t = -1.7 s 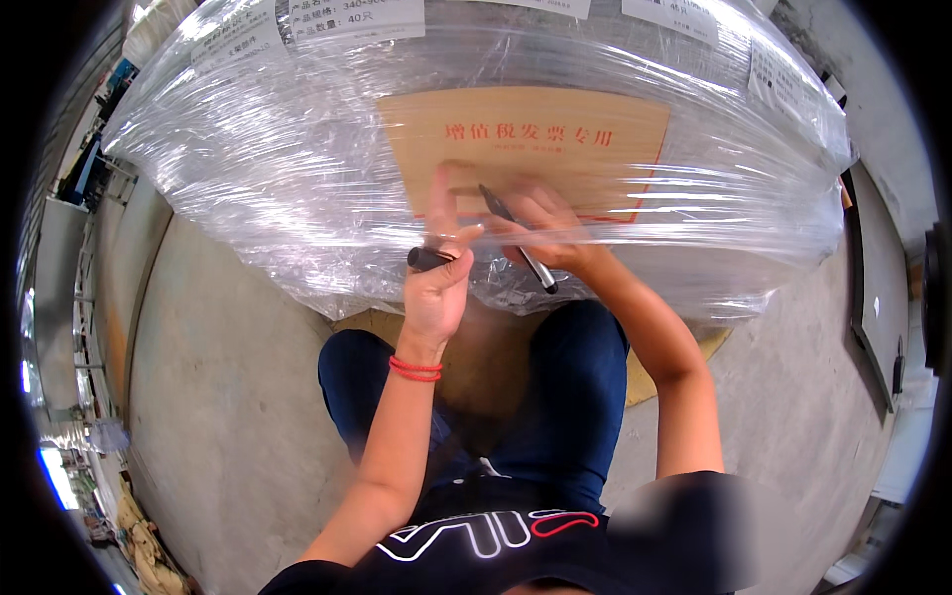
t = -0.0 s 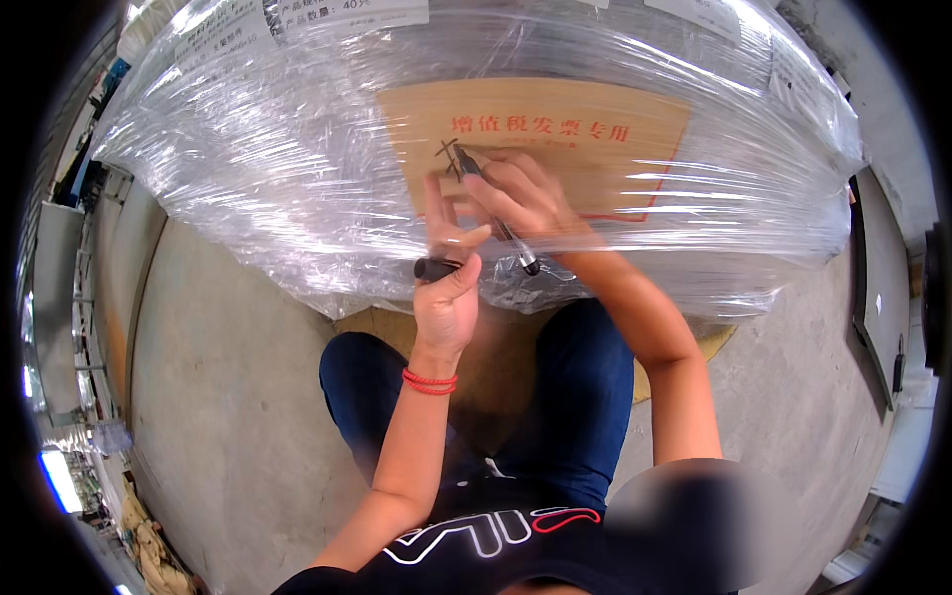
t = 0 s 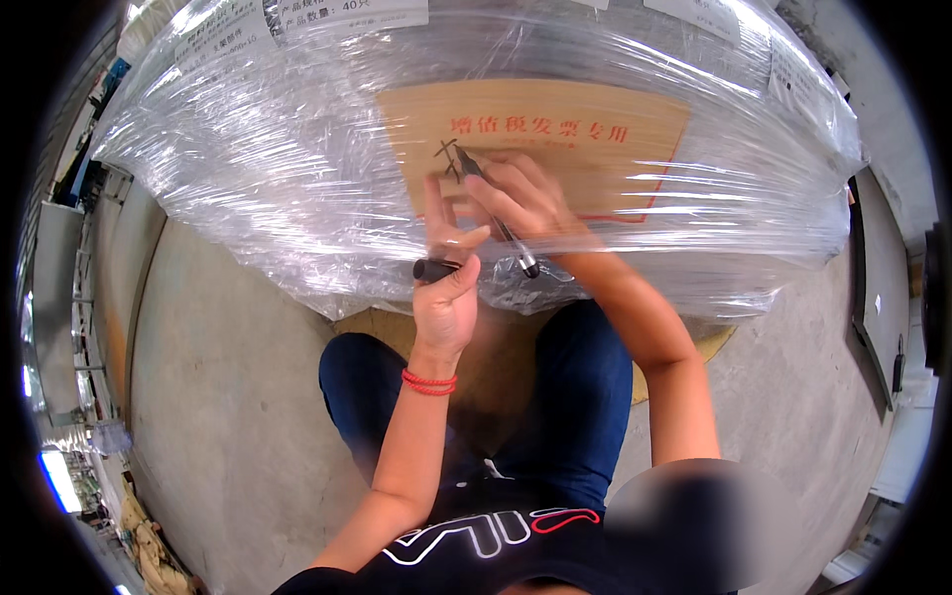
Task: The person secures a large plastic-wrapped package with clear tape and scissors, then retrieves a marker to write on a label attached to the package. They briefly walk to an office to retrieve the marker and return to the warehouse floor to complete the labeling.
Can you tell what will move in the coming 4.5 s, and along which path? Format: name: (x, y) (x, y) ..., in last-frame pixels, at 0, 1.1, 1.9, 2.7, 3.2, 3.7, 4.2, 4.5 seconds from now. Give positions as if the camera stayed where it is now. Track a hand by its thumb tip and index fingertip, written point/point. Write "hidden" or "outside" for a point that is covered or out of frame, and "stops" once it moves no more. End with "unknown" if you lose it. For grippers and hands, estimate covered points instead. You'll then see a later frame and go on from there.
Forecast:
black and silver marker: (498, 214) (516, 230) (542, 213) (559, 220) (563, 216) (568, 226) (584, 223) (608, 208)
right hand: (481, 206)/(475, 183) (499, 208)/(494, 198) (525, 200)/(522, 186) (539, 196)/(541, 182) (550, 190)/(549, 181) (551, 199)/(550, 189) (575, 194)/(577, 186) (595, 179)/(599, 172)

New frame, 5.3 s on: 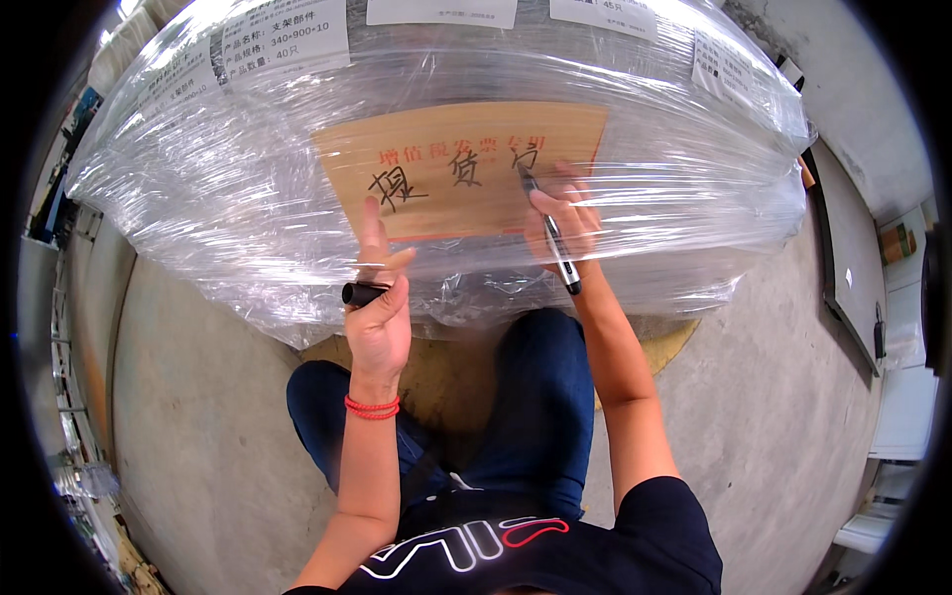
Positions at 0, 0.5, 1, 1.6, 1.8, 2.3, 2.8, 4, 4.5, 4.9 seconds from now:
black and silver marker: (550, 229) (559, 236) (558, 268) (617, 300) (619, 262) (612, 267) (591, 271) (550, 353) (523, 389) (551, 431)
black marker cap: (363, 295) (364, 294) (363, 291) (396, 270) (396, 258) (361, 286) (358, 288) (486, 364) (484, 381) (512, 266)
left hand: (398, 281)/(405, 258) (398, 280)/(407, 255) (398, 278)/(407, 253) (418, 250)/(423, 247) (417, 239)/(420, 238) (376, 261)/(379, 263) (395, 280)/(403, 282) (513, 377)/(499, 346) (509, 391)/(499, 381) (540, 441)/(538, 420)
right hand: (537, 198)/(538, 197) (543, 202)/(543, 202) (533, 243)/(533, 246) (621, 274)/(596, 270) (613, 240)/(594, 237) (603, 247)/(596, 257) (569, 256)/(562, 274) (508, 349)/(517, 358) (536, 405)/(544, 384) (565, 428)/(554, 425)

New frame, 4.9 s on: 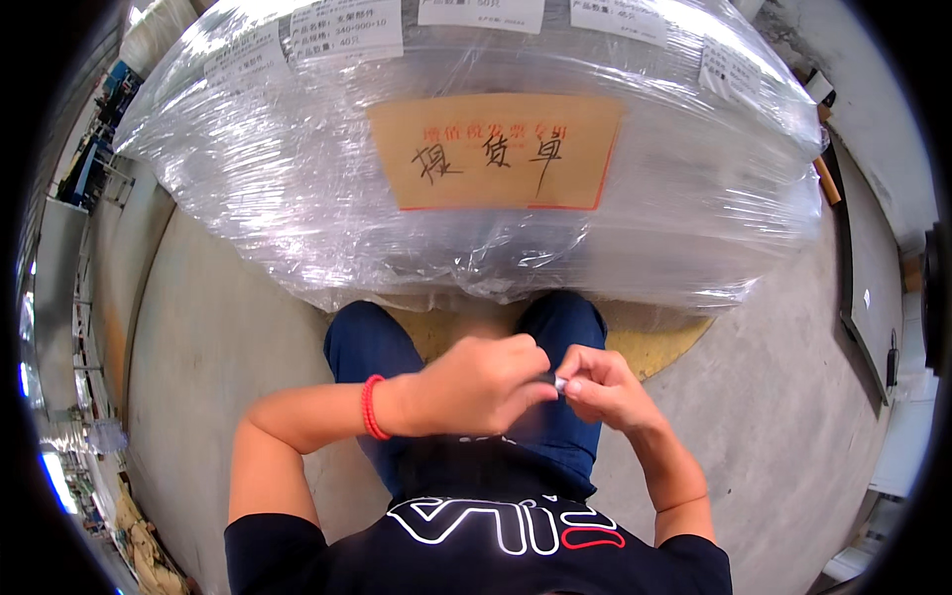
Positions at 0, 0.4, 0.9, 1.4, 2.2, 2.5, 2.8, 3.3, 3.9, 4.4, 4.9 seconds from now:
black and silver marker: (553, 382) (562, 150) (592, 117) (523, 157) hidden hidden (465, 496) outside hidden hidden hidden
black marker cap: (529, 232) (559, 130) (613, 87) (506, 151) hidden hidden hidden outside hidden hidden hidden
left hand: (543, 390)/(542, 369) (470, 171)/(469, 115) (404, 156)/(372, 118) (433, 159)/(424, 114) (430, 258)/(456, 230) unknown
right hand: (566, 381)/(558, 380) (562, 160)/(557, 160) (601, 115)/(575, 115) (542, 168)/(541, 152) (621, 354)/(632, 318) (873, 395)/(883, 383) (490, 506)/(496, 496) outside unknown

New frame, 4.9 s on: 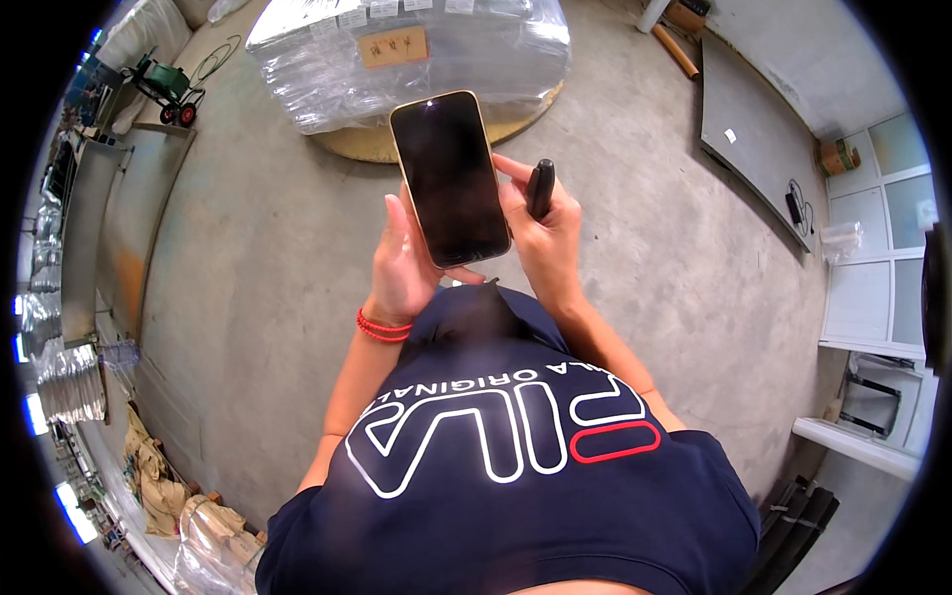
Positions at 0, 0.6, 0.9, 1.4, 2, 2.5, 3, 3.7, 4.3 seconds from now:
black and silver marker: (540, 198) (500, 162) (496, 154) (473, 186) (456, 213) (457, 227) (453, 231) (457, 228) (459, 227)
black marker cap: (541, 184) (496, 152) (496, 135) (471, 182) (455, 211) (456, 225) stops
gold-edged smartphone: (451, 180) (433, 146) (384, 96) (369, 68) (377, 89) (378, 96) (378, 98) (383, 92) (385, 88)
left hand: (385, 192)/(440, 164) (376, 156)/(427, 138) (370, 108)/(399, 92) (368, 88)/(370, 67) (374, 106)/(376, 89) (374, 114)/(376, 95) (374, 115)/(376, 97) (381, 109)/(381, 91) (383, 106)/(382, 86)
right hand: (507, 185)/(501, 164) (458, 178)/(481, 140) (473, 138)/(470, 141) (458, 184)/(466, 190) (443, 211)/(453, 216) (444, 225)/(454, 231) stops

